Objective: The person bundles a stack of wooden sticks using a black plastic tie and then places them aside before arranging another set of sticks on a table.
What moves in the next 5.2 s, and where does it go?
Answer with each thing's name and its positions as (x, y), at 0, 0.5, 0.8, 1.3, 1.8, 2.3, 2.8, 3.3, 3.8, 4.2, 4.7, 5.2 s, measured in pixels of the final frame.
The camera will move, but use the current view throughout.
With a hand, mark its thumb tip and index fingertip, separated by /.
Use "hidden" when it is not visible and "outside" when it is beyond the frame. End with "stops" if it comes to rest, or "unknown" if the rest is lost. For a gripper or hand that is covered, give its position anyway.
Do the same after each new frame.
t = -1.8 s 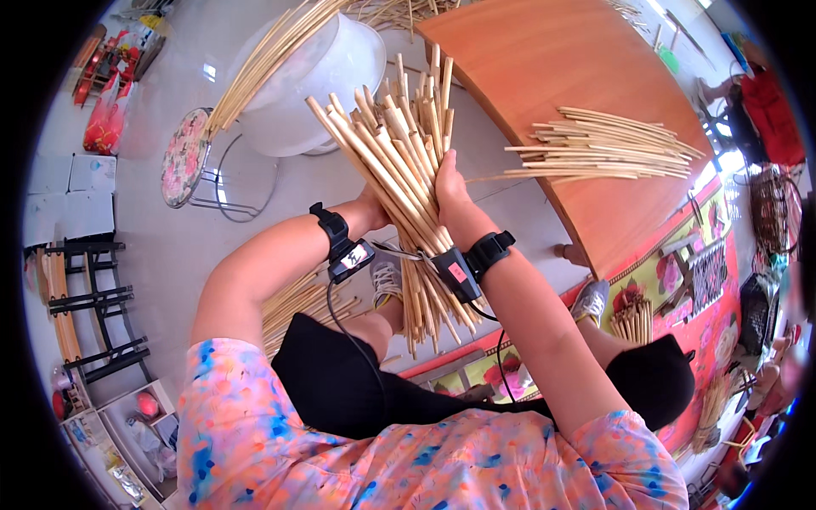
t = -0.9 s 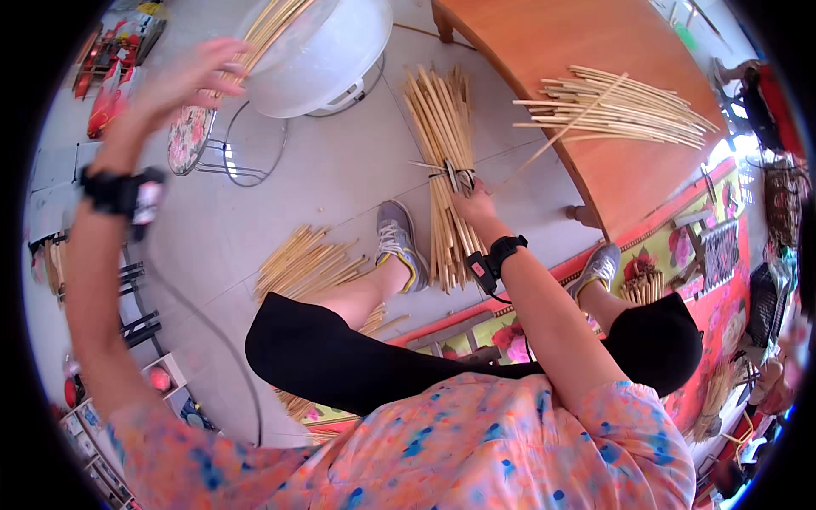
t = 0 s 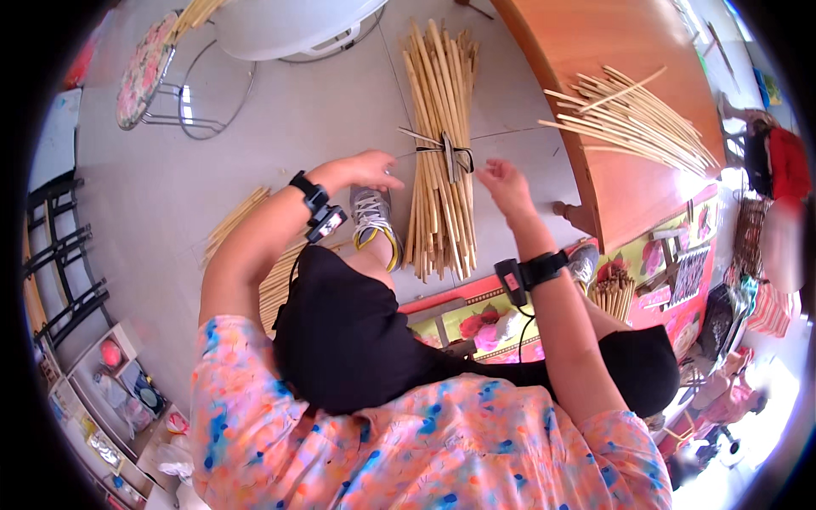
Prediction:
bundle of wooden sticks: (442, 153) (448, 161) (455, 153) (454, 153) (454, 154) (449, 154) (442, 157) (444, 152) (440, 161) (442, 162) (439, 174) (432, 166)
black and white tie strap: (449, 152) (449, 152) (449, 152) (449, 152) (449, 152) (447, 148) (440, 153) (449, 143) (452, 152) (458, 154) (444, 169) (439, 162)
left hand: (397, 186)/(395, 170) (452, 224)/(452, 221) (437, 211)/(435, 204) (376, 56)/(364, 45) (395, 75)/(396, 76) (448, 178)/(450, 179) (460, 190)/(462, 194) (394, 132)/(439, 114) (395, 159)/(437, 130) (429, 191)/(444, 160) (408, 184)/(456, 153) (419, 189)/(421, 179)
right hand: (480, 171)/(488, 163) (451, 185)/(458, 175) (466, 179)/(471, 170) (469, 183)/(474, 172) (470, 178)/(474, 170) (453, 196)/(473, 160) (459, 202)/(472, 158) (460, 194)/(477, 149) (463, 205)/(479, 167) (455, 199)/(476, 167) (460, 227)/(485, 185) (455, 191)/(472, 156)

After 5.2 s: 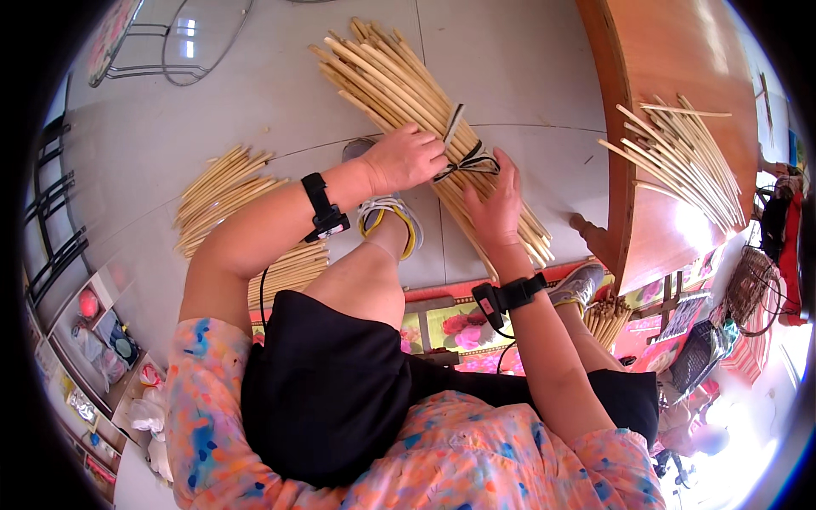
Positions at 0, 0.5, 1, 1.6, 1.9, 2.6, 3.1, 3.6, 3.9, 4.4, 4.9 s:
black and white tie strap: (463, 162) (460, 137) (472, 149) (472, 143) (470, 147) (480, 141) (477, 143) (477, 136) (479, 126) (471, 118) (466, 128)
left hand: (427, 176)/(431, 166) (471, 175)/(453, 173) (453, 146)/(460, 128) (477, 101)/(464, 124) (467, 107)/(457, 101) (461, 153)/(467, 147) (462, 147)/(464, 145) (463, 130)/(448, 137) (476, 131)/(469, 142) (475, 139)/(470, 143) (473, 133)/(477, 148)
right hand: (470, 186)/(498, 150) (462, 172)/(471, 147) (471, 154)/(472, 150) (476, 147)/(477, 147) (478, 143)/(477, 146) (487, 129)/(479, 128) (502, 125)/(490, 128) (505, 122)/(496, 127) (486, 133)/(486, 130) (490, 128)/(492, 122) (510, 115)/(498, 118)

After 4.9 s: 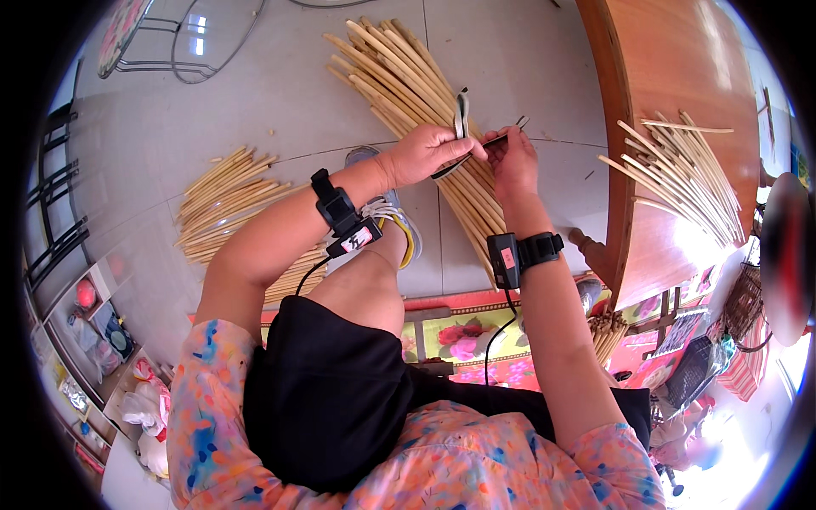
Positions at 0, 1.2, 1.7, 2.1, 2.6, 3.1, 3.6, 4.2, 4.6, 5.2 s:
bundle of wooden sticks: (450, 156) (454, 145) (465, 150) (462, 145) (452, 147) (453, 145) (452, 142) (440, 135) (449, 131) (443, 140)
black and white tie strap: (468, 140) (481, 121) (515, 116) (494, 113) (485, 120) (474, 134) (463, 142) (486, 144) (487, 147) (456, 143)
left hand: (473, 145)/(478, 161) (498, 138)/(488, 158) (515, 148)/(492, 159) (498, 140)/(486, 148) (482, 149)/(478, 145) (462, 141)/(472, 137) (462, 143)/(463, 147) (465, 144)/(465, 141) (474, 134)/(473, 129) (449, 141)/(449, 137)
right hand: (512, 128)/(499, 131) (498, 116)/(497, 121) (500, 121)/(503, 125) (514, 106)/(514, 112) (502, 146)/(497, 139) (488, 147)/(493, 147) (487, 239)/(493, 234) (477, 141)/(479, 130) (477, 137)/(483, 126) (473, 130)/(472, 125)

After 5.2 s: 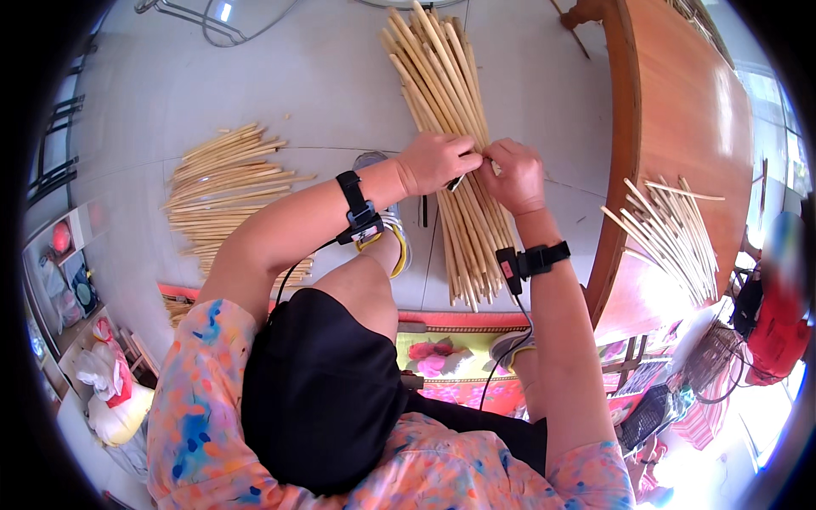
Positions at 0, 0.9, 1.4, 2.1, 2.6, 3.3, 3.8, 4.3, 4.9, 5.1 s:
bundle of wooden sticks: (459, 163) (461, 163) (462, 163) (461, 163) (463, 166) (477, 178) (481, 178) (475, 184) (624, 247) (683, 387)
black and white tie strap: (469, 168) (469, 166) (470, 168) (464, 167) (464, 169) (479, 181) (480, 185) (469, 191) (549, 281) (599, 389)
left hand: (465, 165)/(466, 162) (456, 171)/(449, 166) (462, 176)/(450, 171) (456, 177)/(446, 170) (436, 153)/(433, 160) (466, 170)/(452, 155) (472, 198)/(466, 178) (453, 207)/(456, 192) (490, 280)/(560, 225) (558, 364)/(653, 311)
right hand: (488, 159)/(489, 155) (486, 166)/(494, 166) (493, 159)/(499, 160) (493, 157)/(496, 165) (489, 165)/(503, 162) (493, 197)/(512, 185) (472, 206)/(499, 189) (469, 207)/(484, 189) (531, 356)/(615, 314) (564, 467)/(653, 414)

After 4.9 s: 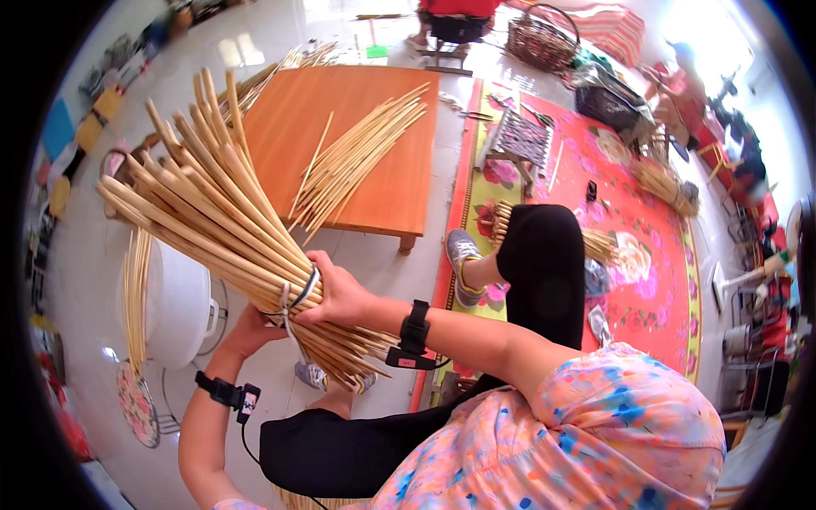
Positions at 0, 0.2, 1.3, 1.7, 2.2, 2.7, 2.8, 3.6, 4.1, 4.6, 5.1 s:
bundle of wooden sticks: (261, 268) (266, 227) (333, 273) (349, 224) (496, 120) (571, 169) (571, 178) (543, 224) (544, 216) (550, 219) (550, 221)
black and white tie strap: (291, 301) (295, 282) (354, 285) (377, 243) (575, 154) (628, 187) (626, 189) (569, 214) (570, 195) stops
left hand: (292, 331)/(282, 288) (283, 309)/(266, 256) (354, 312)/(331, 266) (372, 278)/(341, 217) (573, 166)/(570, 89) (633, 160)/(640, 102) (624, 145)/(631, 84) (369, 208)/(314, 157) (334, 240)/(307, 190) (450, 198)/(439, 180) (461, 186)/(445, 190)
right hand: (301, 318)/(305, 258) (310, 305)/(320, 226) (363, 294)/(362, 274) (390, 254)/(387, 226) (572, 160)/(559, 135) (630, 188)/(616, 166) (632, 197)/(617, 178) (568, 211)/(565, 219) (558, 196)/(568, 191) (516, 198)/(522, 186) (514, 216)/(523, 198)

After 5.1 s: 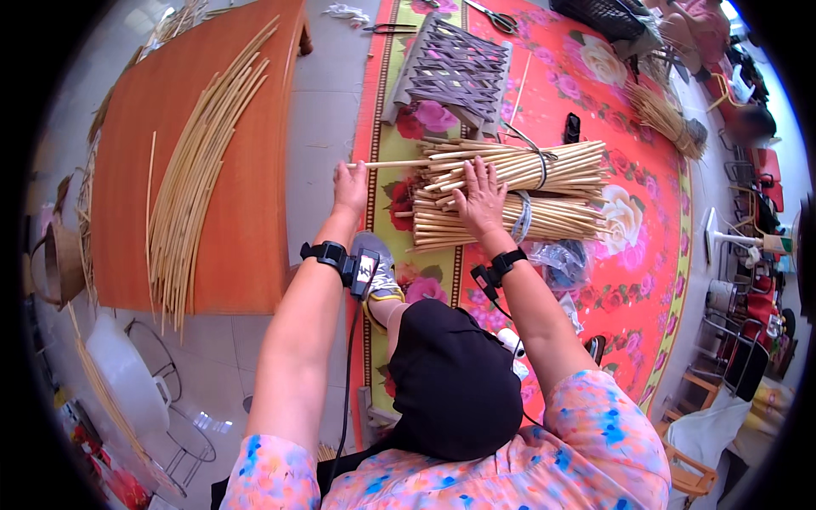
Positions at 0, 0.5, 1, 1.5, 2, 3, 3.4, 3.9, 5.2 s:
single short wooden stick: (519, 89) (519, 89) (519, 89) hidden hidden hidden hidden (516, 94) (590, 233)
left hand: (367, 162)/(351, 161) (422, 192)/(408, 167) (294, 317)/(292, 288) (280, 400)/(272, 375) (267, 425)/(258, 403) (281, 415)/(273, 395) (278, 420)/(272, 403) (264, 415)/(266, 401) (271, 488)/(244, 456)
right hand: (454, 191)/(468, 162) (451, 192)/(466, 160) (496, 142)/(504, 144) (493, 140)/(500, 137) (486, 144)/(493, 140) (484, 137)/(491, 134) (479, 143)/(482, 153) (503, 137)/(506, 140) (562, 344)/(540, 292)

